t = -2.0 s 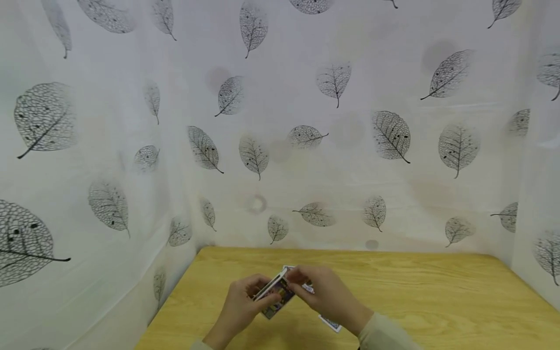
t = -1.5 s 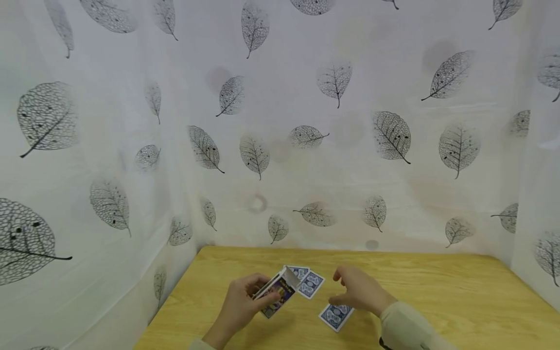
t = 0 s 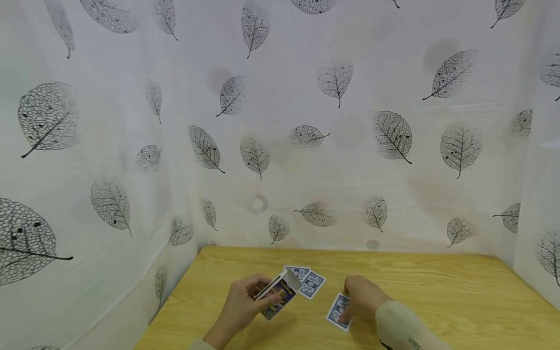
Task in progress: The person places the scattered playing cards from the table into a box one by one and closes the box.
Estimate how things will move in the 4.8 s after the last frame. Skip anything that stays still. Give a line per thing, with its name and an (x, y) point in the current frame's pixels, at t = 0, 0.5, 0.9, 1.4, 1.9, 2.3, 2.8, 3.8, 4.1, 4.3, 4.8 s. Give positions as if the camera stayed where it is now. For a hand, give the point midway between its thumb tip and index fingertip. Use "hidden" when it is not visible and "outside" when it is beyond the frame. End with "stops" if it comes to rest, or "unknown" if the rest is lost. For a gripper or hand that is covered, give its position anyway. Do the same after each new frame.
blue-backed playing card: (342, 311) (346, 312) (348, 313) (349, 313) (355, 306) (358, 302) (361, 290) (350, 276) (341, 273) (333, 272) (317, 273)
right hand: (342, 310) (346, 311) (349, 312) (350, 312) (358, 302) (366, 292) (371, 282) (361, 273) (353, 270) (347, 268) (331, 270)

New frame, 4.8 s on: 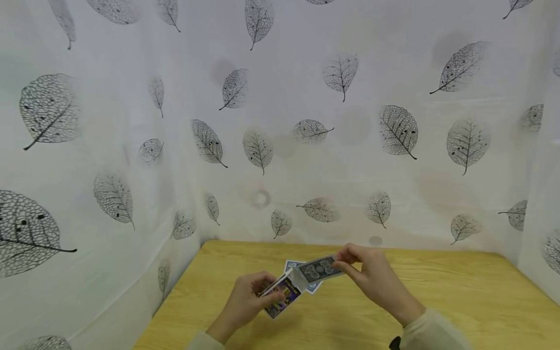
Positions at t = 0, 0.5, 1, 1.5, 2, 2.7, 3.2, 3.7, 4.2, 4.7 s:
blue-backed playing card: (320, 269) (310, 271) (309, 274) (306, 281) (300, 283) (296, 284) hidden hidden hidden hidden
right hand: (333, 266) (322, 268) (321, 272) (316, 278) (309, 283) (301, 285) (296, 289) (296, 287) (315, 283) (316, 285)

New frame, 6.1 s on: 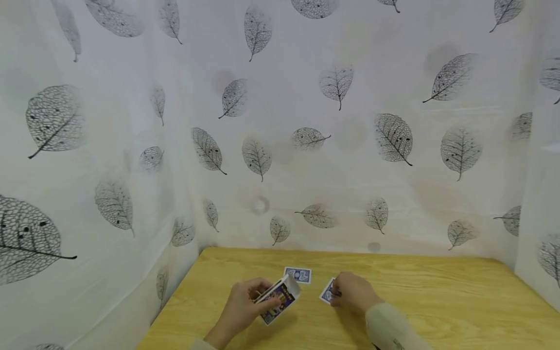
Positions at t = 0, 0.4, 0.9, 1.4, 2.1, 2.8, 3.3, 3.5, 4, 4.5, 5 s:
blue-backed playing card: (333, 292) (340, 300) (350, 313) (353, 318) (353, 320) (354, 323) (355, 317) (356, 314) (350, 296) (332, 281) (321, 276)
right hand: (334, 302) (342, 311) (352, 319) stops

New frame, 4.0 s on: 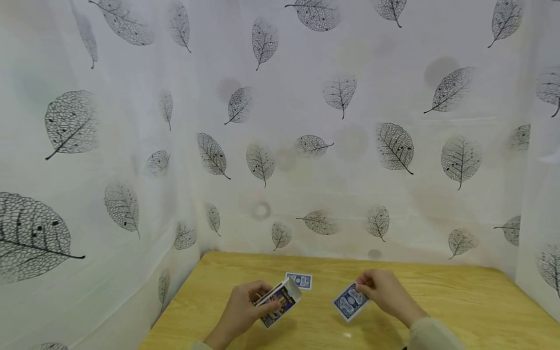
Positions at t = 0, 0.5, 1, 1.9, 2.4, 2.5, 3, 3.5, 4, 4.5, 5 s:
blue-backed playing card: (352, 301) (334, 286) (323, 281) (309, 280) (307, 285) (307, 286) (305, 292) (301, 293) (297, 296) hidden hidden
right hand: (356, 291) (342, 278) (332, 274) (319, 276) (318, 280) (317, 280) (313, 288) (304, 289) (297, 293) (295, 294) (306, 287)

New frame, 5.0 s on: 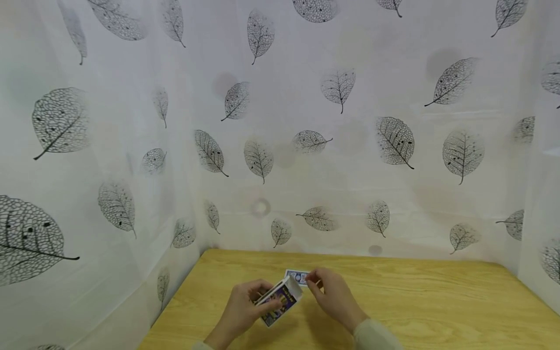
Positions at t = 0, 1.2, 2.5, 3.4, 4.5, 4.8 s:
blue-backed playing card: (298, 277) (300, 277) (315, 292) (334, 295) (330, 292) (327, 292)
right hand: (306, 285) (306, 297) (331, 303) (337, 295) (335, 291) (335, 282)

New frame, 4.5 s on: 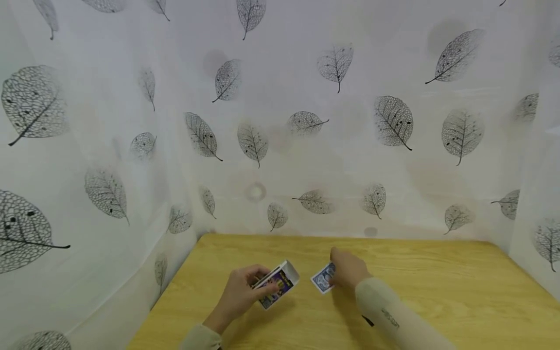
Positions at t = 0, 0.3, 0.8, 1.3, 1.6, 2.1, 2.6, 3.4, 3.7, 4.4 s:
blue-backed playing card: (326, 278) (322, 277) (324, 262) (322, 254) (315, 258) (304, 262) (302, 267) (302, 269) (302, 270) (298, 274)
right hand: (331, 275) (331, 266) (331, 259) (333, 251) (327, 252) (317, 259) (313, 264) (313, 266) (312, 268) (307, 272)

